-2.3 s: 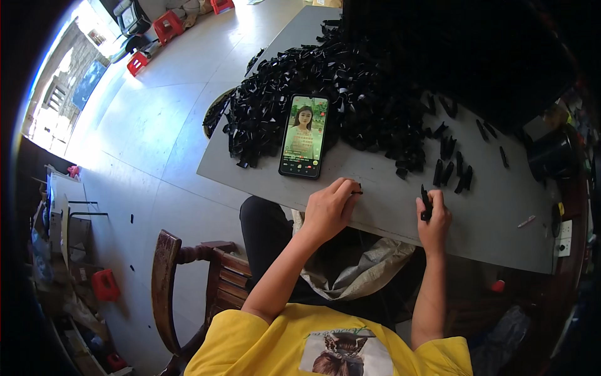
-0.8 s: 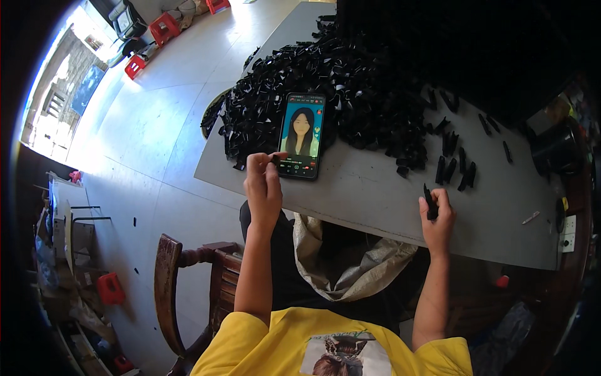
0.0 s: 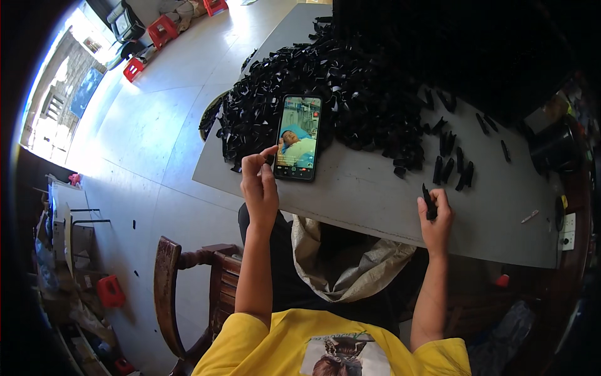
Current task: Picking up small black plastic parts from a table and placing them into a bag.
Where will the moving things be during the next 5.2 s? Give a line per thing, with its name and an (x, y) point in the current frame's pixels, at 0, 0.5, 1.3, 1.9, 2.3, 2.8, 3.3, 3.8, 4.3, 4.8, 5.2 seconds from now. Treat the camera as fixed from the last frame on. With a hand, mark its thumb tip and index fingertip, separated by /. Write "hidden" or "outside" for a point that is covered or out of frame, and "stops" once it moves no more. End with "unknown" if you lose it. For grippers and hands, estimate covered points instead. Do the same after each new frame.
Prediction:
black plastic clip: (429, 203) (429, 203) (430, 203) (430, 203) (402, 225) (372, 254) (372, 259) (371, 316) (430, 213) (422, 206) (423, 252)
small curved black plastic cap: (269, 161) (269, 162) (269, 165) (301, 195) (326, 219) (349, 251) (353, 257) hidden hidden hidden hidden
black plastic clip: (438, 170) (438, 170) (438, 170) (438, 170) (438, 170) (438, 170) (438, 170) (438, 170) (438, 170) (430, 180) (408, 226)
left hand: (264, 165)/(264, 162) (264, 166)/(265, 162) (265, 169)/(264, 165) (266, 175)/(268, 172) (317, 229)/(316, 223) (338, 260)/(335, 255) (346, 266)/(343, 262) (361, 283)/(373, 302) (392, 220)/(403, 202) (386, 203)/(391, 194) (357, 240)/(361, 230)
right hand: (421, 197)/(431, 200) (421, 197)/(431, 201) (421, 198)/(430, 199) (422, 197)/(431, 201) (392, 223)/(408, 204) (367, 261)/(367, 238) (373, 268)/(370, 246) (351, 306)/(346, 291) (420, 205)/(425, 201) (433, 205)/(429, 185) (412, 234)/(414, 220)

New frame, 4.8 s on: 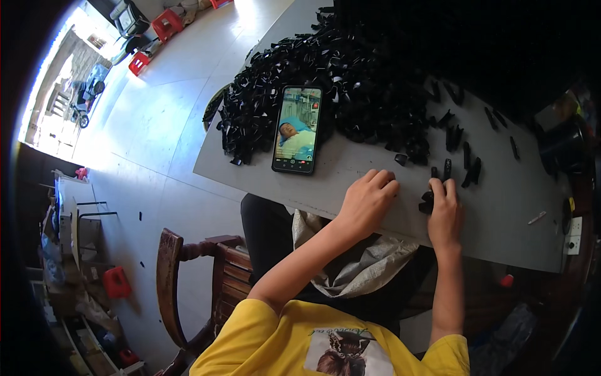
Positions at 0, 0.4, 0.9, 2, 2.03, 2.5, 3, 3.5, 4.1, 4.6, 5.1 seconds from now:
black plastic clip: (426, 202) (424, 251) (393, 275) hidden hidden (445, 195) (437, 196) (446, 215) (425, 217) (436, 250) (412, 276)
black plastic clip: (435, 175) (409, 223) (369, 245) hidden hidden hidden hidden hidden hidden hidden hidden
black plastic clip: (447, 170) (447, 170) (447, 170) (447, 170) (447, 170) (447, 170) (447, 170) (447, 170) (429, 200) (421, 226) (416, 237)
handful of small black plastic caps: (408, 141) (408, 141) (408, 141) (408, 141) (408, 141) (408, 139) (405, 140) (373, 165) stops
left hand: (388, 197)/(393, 189) (355, 236)/(360, 226) (345, 252)/(343, 245) (372, 271)/(385, 280) (374, 266)/(389, 272) (418, 165)/(425, 140) (425, 160)/(422, 139) (397, 191)/(399, 164) (398, 214)/(404, 202) (390, 233)/(390, 224) (372, 252)/(374, 245)
right hand: (437, 201)/(433, 181) (413, 232)/(415, 217) (370, 258)/(374, 236) (359, 287)/(352, 279) (363, 284)/(354, 274) (445, 193)/(447, 176) (437, 194)/(440, 179) (433, 207)/(436, 195) (423, 221)/(423, 203) (425, 237)/(428, 221) (406, 260)/(405, 238)

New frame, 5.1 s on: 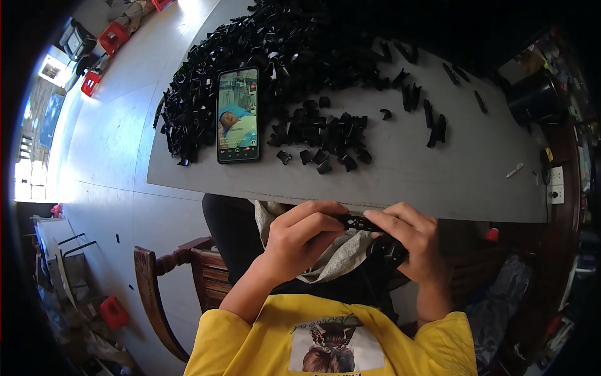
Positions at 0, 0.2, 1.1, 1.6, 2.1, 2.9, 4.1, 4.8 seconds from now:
black plastic clip: (386, 252) (372, 274) (440, 145) (419, 198) (360, 273) hidden hidden (474, 153)
black plastic clip: (360, 223) (345, 241) hidden hidden hidden hidden hidden hidden
black plastic clip: (434, 135) (434, 135) (431, 135) (399, 179) (321, 242) (333, 224) (315, 272) hidden
black plastic clip: (441, 128) (441, 128) (441, 128) (441, 128) (441, 128) (441, 128) (441, 128) (473, 148)
small curved black plastic cap: (284, 157) (284, 157) (284, 158) (294, 185) (308, 223) (301, 215) hidden hidden
left hand: (338, 232)/(338, 225) (343, 244)/(349, 236) (285, 179)/(290, 160) (297, 198)/(294, 191) (305, 236)/(304, 230) (301, 232)/(301, 228) (319, 270)/(334, 266) (324, 176)/(331, 160)
right hand: (376, 235)/(371, 212) (364, 252)/(355, 235) (430, 141)/(439, 133) (401, 192)/(405, 187) (347, 257)/(342, 218) (364, 232)/(353, 212) (336, 275)/(325, 262) (464, 151)/(473, 145)

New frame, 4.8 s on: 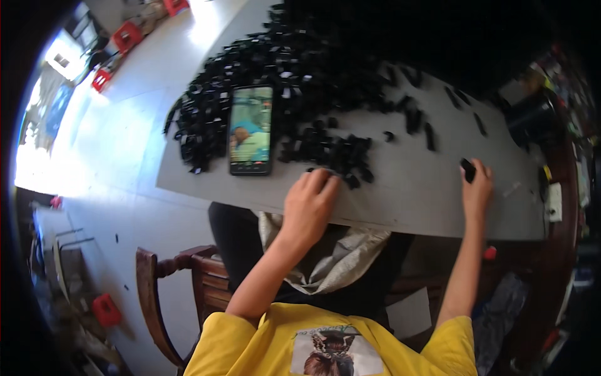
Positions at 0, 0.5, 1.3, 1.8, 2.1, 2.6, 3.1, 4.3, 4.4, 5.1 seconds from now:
black plastic clip: (468, 170) (422, 201) (374, 264) (361, 286) (341, 314) hidden hidden hidden hidden hidden
black plastic clip: (466, 165) (405, 185) (314, 237) (299, 262) (294, 310) hidden hidden hidden hidden hidden
small curved black plastic cap: (324, 187) (325, 188) (312, 236) hidden hidden hidden hidden hidden hidden hidden
small curved black plastic cap: hidden hidden (324, 186) (324, 186) (324, 186) (324, 186) (330, 185) (324, 197) (326, 201) (316, 229)
black plastic clip: (430, 136) (430, 136) (430, 136) (430, 136) (430, 136) (430, 136) hidden (387, 162) (388, 163) (362, 219)
black plastic clip: hidden (399, 120) (399, 120) (399, 120) (399, 120) (399, 120) (402, 110) hidden hidden (402, 181)
black plastic clip: hidden (406, 119) (406, 119) (406, 119) (406, 119) (406, 119) (406, 107) hidden hidden (408, 173)
left hand: (324, 194)/(331, 178) (323, 195)/(326, 186) (316, 246)/(319, 222) (310, 262)/(331, 245) (309, 269)/(341, 296) (328, 212)/(331, 196) (334, 196)/(335, 187) (325, 206)/(327, 198) (327, 208)/(328, 199) (315, 239)/(316, 234)
right hand: (458, 168)/(466, 163) (408, 192)/(414, 181) (352, 247)/(344, 228) (341, 268)/(332, 249) (327, 294)/(315, 284) (343, 257)/(338, 236) (400, 115)/(410, 94) (398, 165)/(399, 152) (395, 166)/(398, 153) (337, 217)/(356, 215)

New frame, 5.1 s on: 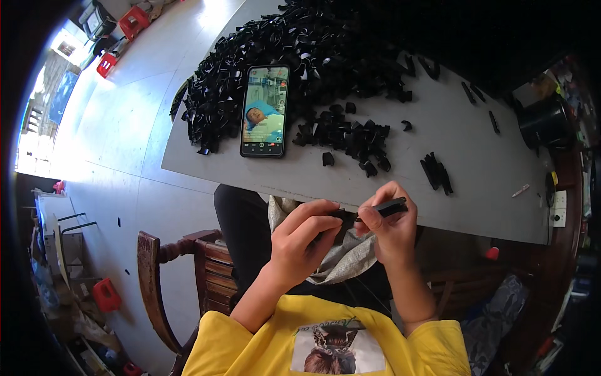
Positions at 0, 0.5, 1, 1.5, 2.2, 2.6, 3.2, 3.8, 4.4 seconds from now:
small curved black plastic cap: (340, 215) (337, 216) (330, 226) (330, 229) hidden hidden hidden hidden hidden
small curved black plastic cap: (328, 159) (328, 159) (328, 159) (328, 159) (328, 159) (324, 159) (332, 175) (329, 186) (335, 217)
black plastic clip: (385, 208) (364, 209) (340, 228) (349, 231) (392, 219) (408, 214) (413, 181) (410, 191) (367, 233)
black plastic clip: (429, 173) (429, 173) (429, 173) (429, 173) (429, 173) (429, 173) (416, 167) (409, 185) (351, 222)
left hand: (333, 227)/(335, 221) (337, 228)/(336, 223) (329, 237)/(331, 232) (322, 243)/(323, 237) (344, 257)/(366, 272) (314, 182)/(325, 167) (323, 190)/(331, 179) (328, 200)/(329, 193) (329, 231)/(328, 223)
right hand: (360, 205)/(377, 204) (353, 204)/(366, 210) (355, 238)/(364, 219) (349, 250)/(356, 226) (326, 280)/(327, 268) (394, 214)/(398, 207) (408, 174)/(417, 165) (408, 187)/(419, 183) (373, 242)/(363, 217)

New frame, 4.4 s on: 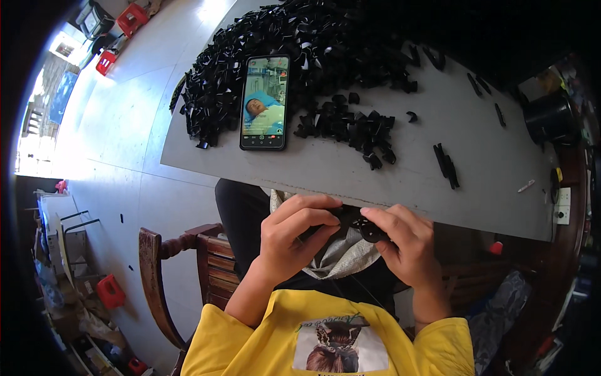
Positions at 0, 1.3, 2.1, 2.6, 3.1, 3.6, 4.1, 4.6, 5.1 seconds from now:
black plastic clip: (372, 231) (386, 240) (428, 182) (401, 239) (389, 246) (398, 250) (387, 255) (437, 211) (465, 181)
black plastic clip: (440, 159) (440, 159) (430, 159) (368, 221) (360, 231) (369, 231) (355, 238) hidden hidden
black plastic clip: (452, 174) (452, 174) (452, 174) (452, 174) (452, 174) (452, 174) (452, 174) (452, 174) (465, 170)
small curved black plastic cap: (375, 163) (375, 163) (375, 183) (344, 216) (344, 227) (339, 224) (339, 234) hidden hidden
left hand: (332, 226)/(331, 218) (375, 208)/(395, 206) (368, 198)/(370, 189) (339, 228)/(339, 220) (340, 236)/(341, 233) (327, 236)/(327, 233) (338, 248)/(331, 240) (363, 240)/(384, 244) (364, 169)/(375, 154)
right hand: (378, 237)/(367, 211) (380, 243)/(386, 232) (423, 180)/(427, 168) (388, 230)/(387, 212) (380, 239)/(374, 220) (382, 241)/(382, 220) (373, 246)/(369, 227) (355, 280)/(350, 263) (459, 179)/(465, 167)

